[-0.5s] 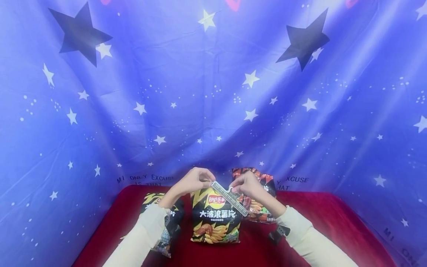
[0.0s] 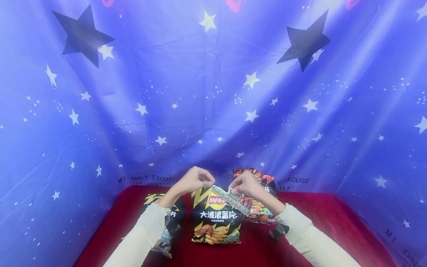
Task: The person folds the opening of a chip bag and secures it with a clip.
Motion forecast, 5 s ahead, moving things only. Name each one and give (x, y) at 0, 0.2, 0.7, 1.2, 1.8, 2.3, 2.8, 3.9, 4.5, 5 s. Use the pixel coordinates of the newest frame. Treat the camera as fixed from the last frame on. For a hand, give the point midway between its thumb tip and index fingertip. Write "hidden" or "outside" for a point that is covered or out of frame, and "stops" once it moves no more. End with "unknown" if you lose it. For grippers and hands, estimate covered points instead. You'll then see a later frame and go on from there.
left hand: (218, 185) (218, 185) (219, 184) (219, 184) (219, 184) (220, 187) (220, 187) (219, 185) (199, 179) (202, 193)
right hand: (236, 192) (235, 191) (235, 191) (234, 192) (234, 192) (234, 192) (234, 192) (240, 205) (240, 203) (240, 201)

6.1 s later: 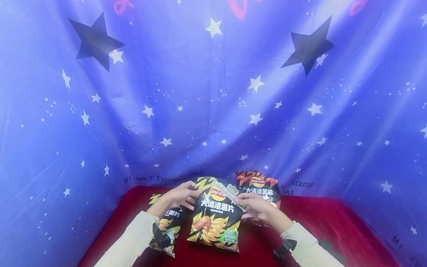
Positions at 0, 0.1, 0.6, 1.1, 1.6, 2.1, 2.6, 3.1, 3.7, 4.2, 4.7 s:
yellow and black chip bag: (218, 213) (216, 214) (211, 222) (210, 222) (208, 222) (207, 224) (207, 224) (207, 224) (214, 228) stops
silver metal clip: (228, 194) (227, 195) (224, 204) (222, 205) (220, 206) (218, 209) (218, 209) (218, 209) (222, 212) stops
left hand: (204, 193) (203, 193) (200, 201) (198, 203) (193, 206) (195, 207) (194, 206) (200, 198) (226, 170) (235, 173) (239, 176)
right hand: (239, 202) (237, 203) (233, 212) (233, 212) (232, 213) (232, 216) (232, 216) (233, 212) (259, 170) (286, 169) (292, 181)

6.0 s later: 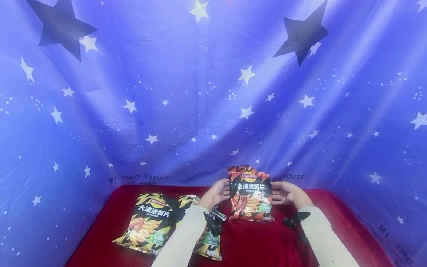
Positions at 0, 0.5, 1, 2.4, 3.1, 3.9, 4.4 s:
red and black chip bag: (251, 194) (251, 194) (252, 193) (257, 209) (255, 223) stops
left hand: (236, 182) (239, 184) (238, 186) (240, 202) (236, 213) (252, 191) (260, 194)
right hand: (275, 187) (273, 188) (274, 188) (285, 202) (284, 216) (271, 200) (265, 198)

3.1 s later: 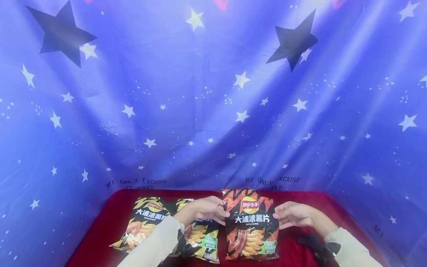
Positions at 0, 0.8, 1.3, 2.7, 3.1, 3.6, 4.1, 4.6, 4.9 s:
left hand: (233, 215) (248, 192) (256, 195) (258, 197) (256, 195) (255, 196) (253, 194) stops
right hand: (280, 217) (267, 202) (261, 200) (263, 203) (265, 203) (267, 204) (269, 204) (273, 205) (273, 205)

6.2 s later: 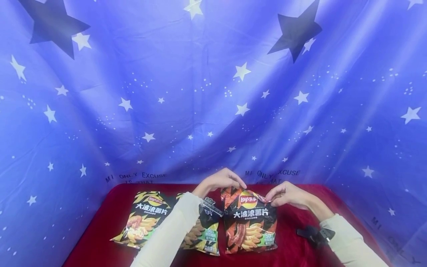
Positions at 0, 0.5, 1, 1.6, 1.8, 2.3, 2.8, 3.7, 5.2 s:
right hand: (275, 204) (274, 201) (274, 201) (272, 201) (272, 201) (272, 202) (272, 202) (300, 215) (311, 225)

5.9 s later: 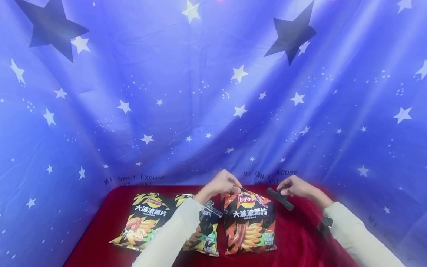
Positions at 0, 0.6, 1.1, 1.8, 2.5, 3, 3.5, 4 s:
black plastic clip: (280, 198) (269, 183) (262, 180) (256, 185) (255, 192) (256, 195) stops
right hand: (286, 194) (277, 177) (270, 173) (263, 179) (260, 184) (259, 188) stops

